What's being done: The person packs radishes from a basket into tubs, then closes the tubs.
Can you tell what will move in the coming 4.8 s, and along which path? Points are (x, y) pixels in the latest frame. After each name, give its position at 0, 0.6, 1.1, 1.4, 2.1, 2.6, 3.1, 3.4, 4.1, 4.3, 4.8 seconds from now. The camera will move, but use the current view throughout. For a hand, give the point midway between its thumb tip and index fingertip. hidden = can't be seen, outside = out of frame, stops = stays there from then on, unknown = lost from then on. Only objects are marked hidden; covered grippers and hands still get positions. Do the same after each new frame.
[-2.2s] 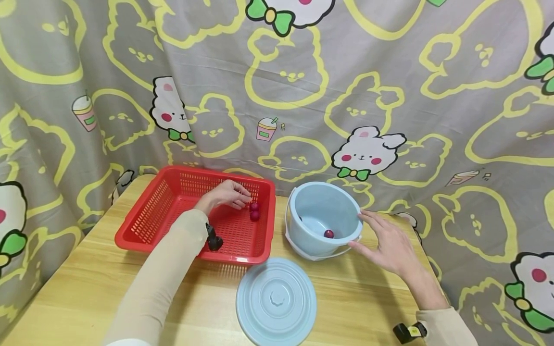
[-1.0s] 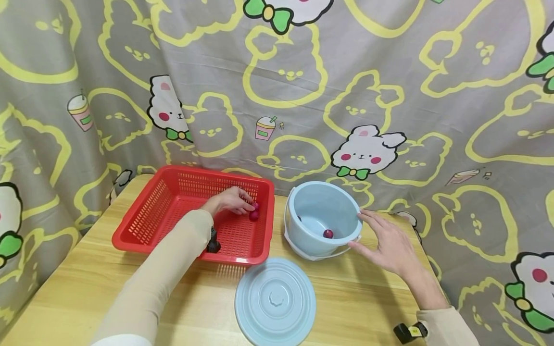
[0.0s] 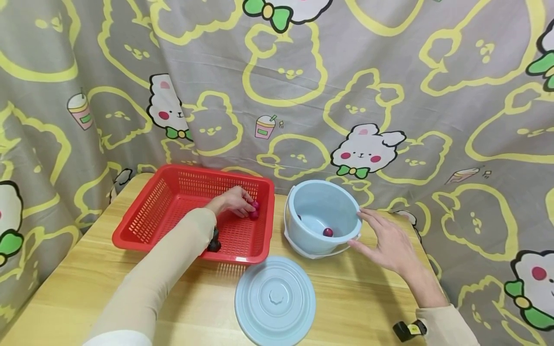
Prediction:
small red radish: (255, 205) (256, 204) hidden hidden hidden (253, 203) (261, 189) (275, 184) (308, 192) (313, 198) (314, 208)
left hand: (254, 209) (255, 207) (254, 208) (253, 205) (252, 208) (251, 202) (260, 190) (274, 186) (307, 194) (312, 199) (307, 197)

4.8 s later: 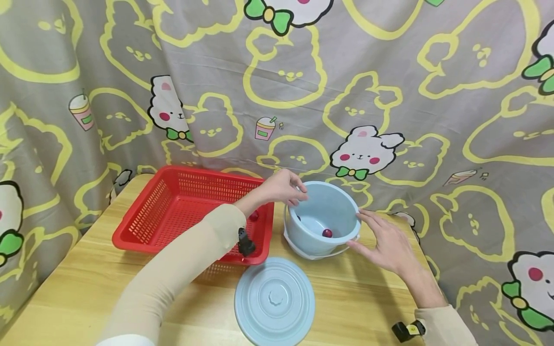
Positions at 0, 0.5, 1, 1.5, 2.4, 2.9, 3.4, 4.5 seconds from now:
small red radish: (254, 216) (254, 216) (254, 216) (254, 216) (254, 214) (254, 215) (255, 216) (249, 191)
left hand: (307, 198) (288, 192) (267, 187) (252, 196) (253, 213) (255, 215) (255, 216) (249, 195)

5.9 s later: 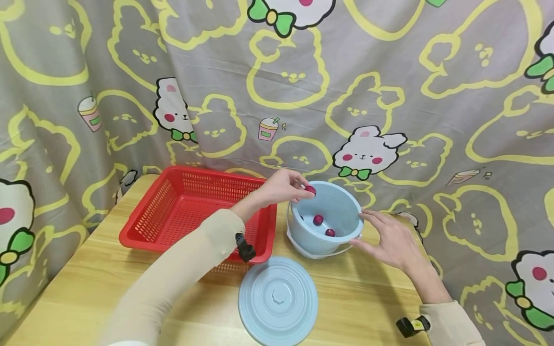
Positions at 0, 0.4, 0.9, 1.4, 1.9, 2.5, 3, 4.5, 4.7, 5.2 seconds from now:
small red radish: (310, 191) (321, 196) (327, 205) (316, 211) (305, 218) stops
left hand: (311, 193) (323, 198) (328, 207) (328, 207) (320, 212) (310, 232) (290, 269) (246, 311) (247, 311) (253, 313)
right hand: (358, 229) (358, 229) (357, 229) (358, 229) (358, 230) (359, 231) (351, 249) (310, 301) (310, 303) (312, 308)

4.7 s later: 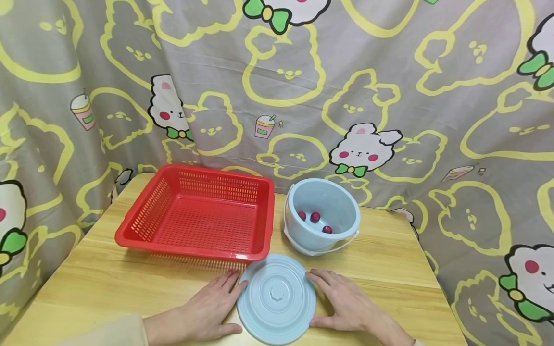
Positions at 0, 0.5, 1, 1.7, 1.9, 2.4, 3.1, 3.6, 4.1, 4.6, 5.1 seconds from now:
round light blue lid: (276, 298) (281, 299) (286, 301) (288, 302) (290, 302) (293, 302) (303, 301) (308, 292) (313, 267) (318, 242) (324, 221)
left hand: (245, 308) (251, 311) (259, 313) (262, 313) (263, 313) (265, 314) (270, 315) (272, 305) (275, 276) (281, 248) (289, 223)
right hand: (307, 299) (309, 305) (314, 308) (317, 312) (318, 314) (323, 318) (338, 321) (344, 313) (349, 286) (354, 261) (356, 239)

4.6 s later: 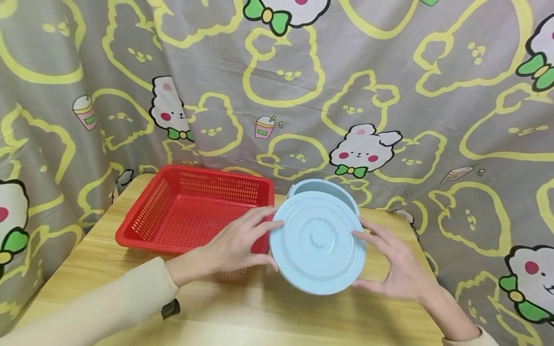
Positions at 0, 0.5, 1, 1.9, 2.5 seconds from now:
round light blue lid: (318, 242) (323, 221) (327, 211) (326, 208) (323, 207)
left hand: (281, 248) (288, 223) (296, 212) stops
right hand: (353, 261) (356, 239) (357, 228) (352, 223) (349, 222)

